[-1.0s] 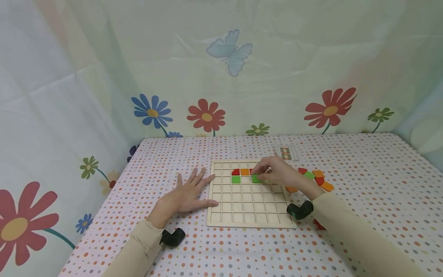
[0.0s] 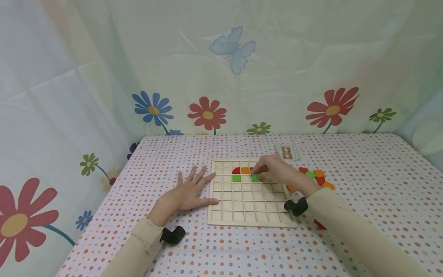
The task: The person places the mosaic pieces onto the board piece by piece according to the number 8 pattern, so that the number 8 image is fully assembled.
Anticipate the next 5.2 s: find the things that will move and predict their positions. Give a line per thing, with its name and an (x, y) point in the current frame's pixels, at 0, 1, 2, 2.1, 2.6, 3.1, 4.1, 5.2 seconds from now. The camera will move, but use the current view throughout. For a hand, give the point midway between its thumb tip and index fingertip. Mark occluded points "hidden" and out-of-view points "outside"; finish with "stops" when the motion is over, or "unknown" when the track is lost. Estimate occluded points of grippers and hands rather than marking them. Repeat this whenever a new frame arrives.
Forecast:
red quarter-circle tile: (320, 225) (320, 225) (321, 221) (321, 221) (322, 220) (288, 203) (237, 186) (237, 186)
right hand: (264, 177) (286, 185) (327, 224) (328, 225) (326, 225) (291, 209) (244, 184) (245, 185)

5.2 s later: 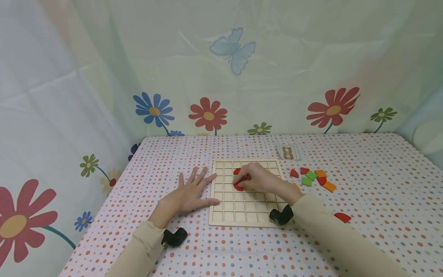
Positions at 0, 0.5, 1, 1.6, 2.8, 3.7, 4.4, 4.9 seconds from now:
red quarter-circle tile: (328, 213) (328, 213) (328, 213) (328, 213) (328, 211) (266, 187) (258, 186) (258, 187)
right hand: (246, 185) (248, 185) (253, 186) (303, 198) (332, 214) (272, 188) (264, 184) (265, 184)

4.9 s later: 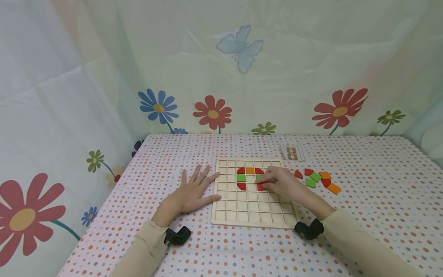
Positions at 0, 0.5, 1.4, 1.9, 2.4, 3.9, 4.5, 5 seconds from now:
orange square tile: (334, 189) (334, 189) (334, 187) (334, 186) (334, 186) (252, 185) stops
right hand: (268, 185) (270, 186) (342, 186) unknown

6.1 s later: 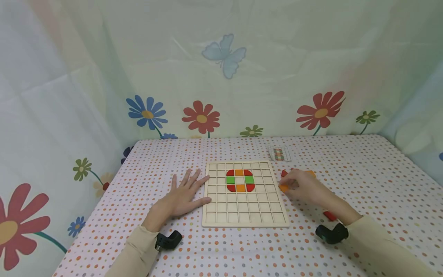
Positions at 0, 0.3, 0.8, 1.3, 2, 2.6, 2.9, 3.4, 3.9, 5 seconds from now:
orange square tile: (284, 188) (283, 186) (282, 186) (283, 185) (254, 188) (242, 195) stops
right hand: (292, 189) (292, 188) (292, 189) (293, 188) (264, 188) (250, 193) (251, 194) (249, 196) (248, 195) (337, 215)

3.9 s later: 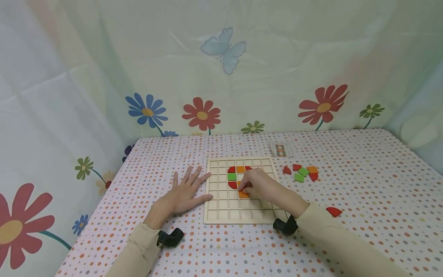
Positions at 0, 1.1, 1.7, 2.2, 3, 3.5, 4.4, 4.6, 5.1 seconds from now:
red quarter-circle tile: (334, 212) (332, 209) (331, 209) (302, 197) (255, 191) stops
right hand: (249, 192) (340, 211) (338, 211) (310, 200) (262, 190) (259, 192) (266, 189) (275, 180) (293, 168)

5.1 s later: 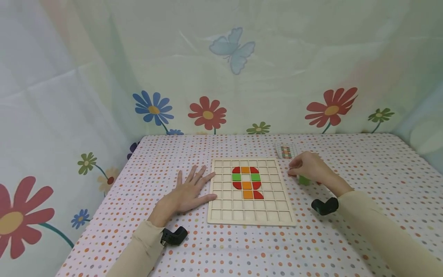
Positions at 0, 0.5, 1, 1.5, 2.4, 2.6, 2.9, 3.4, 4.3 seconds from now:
red quarter-circle tile: (291, 172) (291, 171) (291, 171) (275, 177) (240, 190) (237, 192) stops
right hand: (298, 171) (297, 172) (297, 174) (281, 183) (248, 193) (246, 192) (244, 192) (245, 195) (246, 195)

